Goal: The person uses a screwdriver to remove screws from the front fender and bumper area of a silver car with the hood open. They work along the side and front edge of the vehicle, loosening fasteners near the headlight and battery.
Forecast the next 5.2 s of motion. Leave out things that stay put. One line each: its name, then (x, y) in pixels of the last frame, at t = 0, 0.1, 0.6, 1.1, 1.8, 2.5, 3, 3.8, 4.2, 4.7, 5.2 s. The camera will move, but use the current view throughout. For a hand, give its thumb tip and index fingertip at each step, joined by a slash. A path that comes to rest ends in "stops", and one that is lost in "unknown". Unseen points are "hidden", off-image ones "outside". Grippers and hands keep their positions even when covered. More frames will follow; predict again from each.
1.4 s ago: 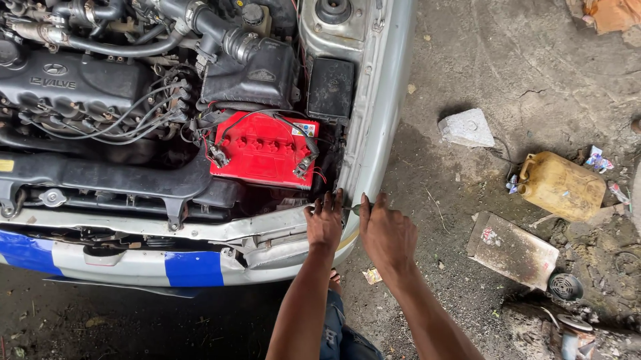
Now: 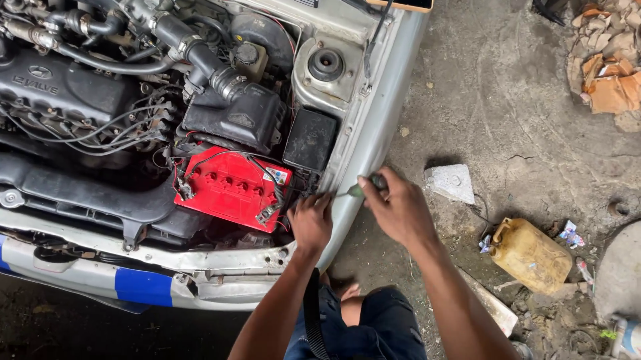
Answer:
green-handled screwdriver: (358, 190) (362, 172) (371, 124) (367, 115) (362, 105) (368, 93) (364, 96) stops
left hand: (331, 204)/(332, 196) (342, 180)/(341, 174) (351, 138)/(345, 126) (350, 135)/(347, 124) (349, 131)/(347, 122) (349, 129)/(348, 120) (349, 130)/(348, 118) (348, 129)/(348, 118) (347, 128)/(345, 111) stops
right hand: (362, 184)/(367, 186) (369, 170)/(375, 166) (369, 129)/(376, 117) (365, 114)/(378, 111) (368, 92)/(381, 101) (367, 86)/(385, 90) (365, 91)/(380, 90) (370, 85)/(383, 79) (361, 91)/(378, 87) (366, 85)/(378, 89) (366, 87)/(386, 93)

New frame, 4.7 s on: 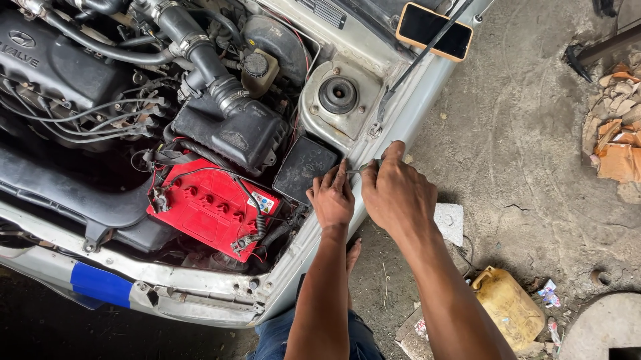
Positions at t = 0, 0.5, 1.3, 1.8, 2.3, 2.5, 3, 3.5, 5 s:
right hand: (371, 162)/(383, 164) (370, 162)/(392, 170) (374, 166)/(389, 174) (380, 165)/(402, 174) (344, 180)/(370, 189) (347, 177)/(370, 178) (356, 168)/(378, 175) (353, 166)/(377, 179) (369, 161)/(387, 173)

